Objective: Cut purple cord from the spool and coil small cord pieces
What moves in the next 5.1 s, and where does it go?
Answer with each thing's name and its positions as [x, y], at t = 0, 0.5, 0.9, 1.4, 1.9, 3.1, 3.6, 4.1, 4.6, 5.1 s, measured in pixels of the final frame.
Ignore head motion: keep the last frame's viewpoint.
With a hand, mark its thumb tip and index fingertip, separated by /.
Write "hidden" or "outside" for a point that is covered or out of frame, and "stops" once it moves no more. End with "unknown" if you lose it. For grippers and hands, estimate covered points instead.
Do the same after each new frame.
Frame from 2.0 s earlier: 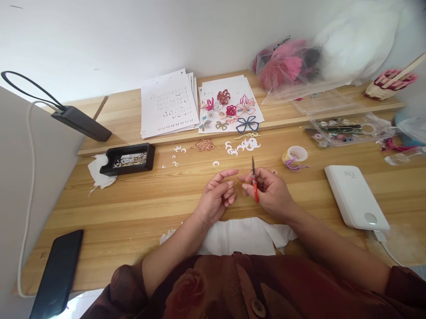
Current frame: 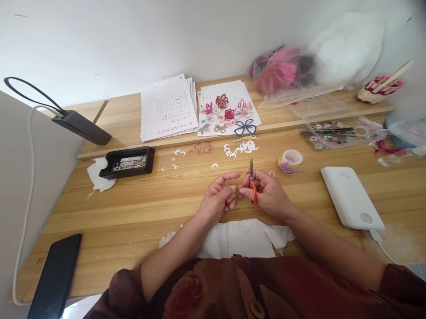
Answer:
red-handled scissors: [252, 183] [261, 175] [260, 202] [260, 202] [260, 208] [260, 208] [262, 182] [263, 175] stops
left hand: [239, 185]/[238, 177] [236, 184]/[236, 176] [227, 178]/[226, 169] [229, 180]/[229, 171] [233, 190]/[238, 175] [244, 188]/[242, 191] [241, 187]/[241, 188] [212, 169]/[215, 171] [151, 184]/[156, 182] [238, 188]/[237, 185]
right hand: [237, 192]/[246, 186] [244, 182]/[254, 179] [245, 207]/[255, 211] [242, 204]/[251, 210] [247, 212]/[251, 218] [253, 203]/[253, 220] [248, 188]/[253, 181] [253, 179]/[255, 174] stops

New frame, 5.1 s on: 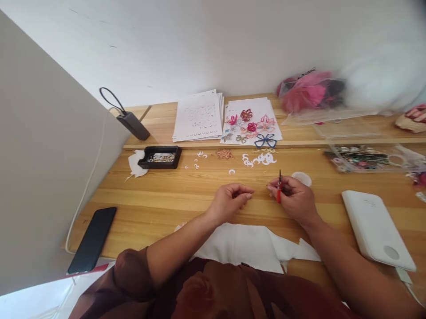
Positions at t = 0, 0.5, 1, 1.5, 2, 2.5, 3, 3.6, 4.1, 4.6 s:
red-handled scissors: [280, 187] [277, 190] [280, 188] [282, 189] [284, 187] [288, 214] [283, 209] [284, 208] [282, 213] [281, 214]
left hand: [253, 194]/[252, 191] [266, 178]/[258, 181] [264, 186]/[262, 185] [265, 187]/[265, 185] [263, 186]/[264, 180] [259, 183]/[262, 176] [259, 184]/[262, 176] [259, 184]/[262, 177] [267, 192]/[272, 188] [270, 191]/[273, 192]
right hand: [267, 187]/[272, 185] [265, 190]/[270, 187] [272, 188]/[272, 184] [274, 189]/[275, 185] [274, 188]/[276, 183] [271, 210]/[278, 218] [266, 204]/[271, 213] [270, 203]/[270, 213] [273, 206]/[268, 220] [272, 205]/[267, 221]

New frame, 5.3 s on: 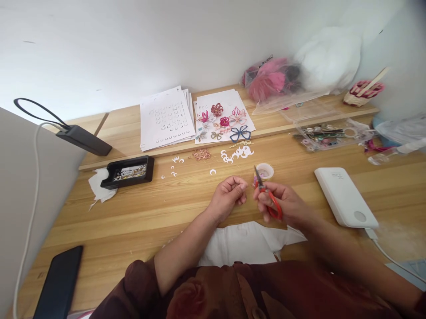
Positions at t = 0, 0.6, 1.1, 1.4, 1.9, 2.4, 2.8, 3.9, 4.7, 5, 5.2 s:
red-handled scissors: [265, 191] [259, 180] [262, 180] [261, 180] [261, 180] [263, 181] stops
left hand: [249, 184]/[245, 188] [236, 177]/[232, 181] [193, 181]/[196, 181] [154, 187]/[154, 187] [183, 183]/[185, 185] [246, 167]/[242, 170] [241, 171]/[235, 175] [221, 163]/[227, 158] [242, 172]/[242, 170] [243, 178]/[241, 173] [243, 177]/[240, 178]
right hand: [255, 196]/[256, 200] [248, 185]/[252, 182] [248, 187]/[255, 182] [247, 188]/[254, 182] [249, 184]/[255, 182] [250, 186]/[256, 184] [249, 188]/[257, 187] [252, 183]/[257, 186] [249, 187]/[258, 189] stops

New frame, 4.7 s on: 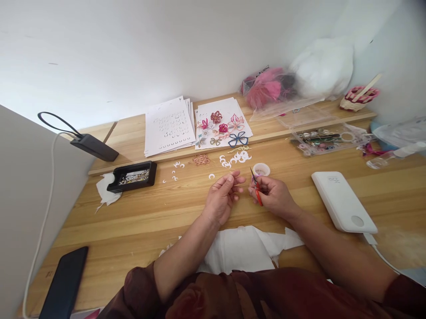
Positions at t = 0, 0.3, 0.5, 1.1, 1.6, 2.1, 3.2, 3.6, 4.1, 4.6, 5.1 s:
red-handled scissors: [256, 187] [257, 187] [257, 187] [258, 187] [257, 188] [256, 188] [262, 185] [265, 181] [274, 211] [266, 205] [266, 204]
left hand: [237, 176]/[238, 174] [237, 181]/[237, 177] [238, 181]/[237, 182] [241, 186]/[242, 183] [242, 187]/[243, 186] [242, 189]/[242, 189] [246, 198]/[245, 201] [245, 199]/[244, 202] [244, 193]/[241, 197] [245, 193]/[241, 198] [242, 186]/[242, 188]
right hand: [246, 191]/[255, 193] [246, 191]/[253, 192] [245, 192]/[254, 192] [246, 190]/[254, 191] [245, 190]/[255, 193] [244, 192]/[254, 192] [255, 187]/[255, 186] [261, 184]/[261, 183] [260, 216]/[271, 220] [250, 208]/[262, 214] [254, 205]/[260, 216]

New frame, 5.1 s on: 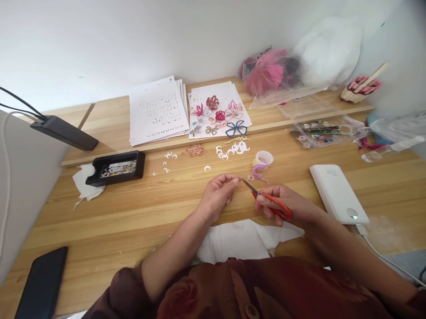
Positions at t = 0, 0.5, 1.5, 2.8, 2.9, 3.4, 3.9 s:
red-handled scissors: [266, 198] [266, 202] [257, 183] [262, 174] stops
left hand: [242, 179]/[241, 181] [243, 192]/[251, 179] [248, 182]/[241, 186] [133, 183]/[133, 178] [129, 181]/[130, 178] [232, 186]/[229, 183] [257, 172]/[251, 175]
right hand: [254, 201]/[259, 211] [256, 197]/[259, 215] [244, 190]/[249, 185] [252, 176]/[254, 174] [251, 176]/[254, 174] [250, 177]/[256, 178] [253, 179]/[257, 182]

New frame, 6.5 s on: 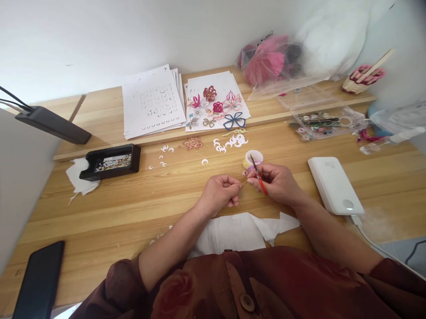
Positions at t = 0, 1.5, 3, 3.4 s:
red-handled scissors: hidden [262, 192] [251, 178] [250, 178]
left hand: [242, 185]/[240, 188] [243, 179]/[236, 184] [247, 175]/[241, 176] [239, 176]/[236, 176]

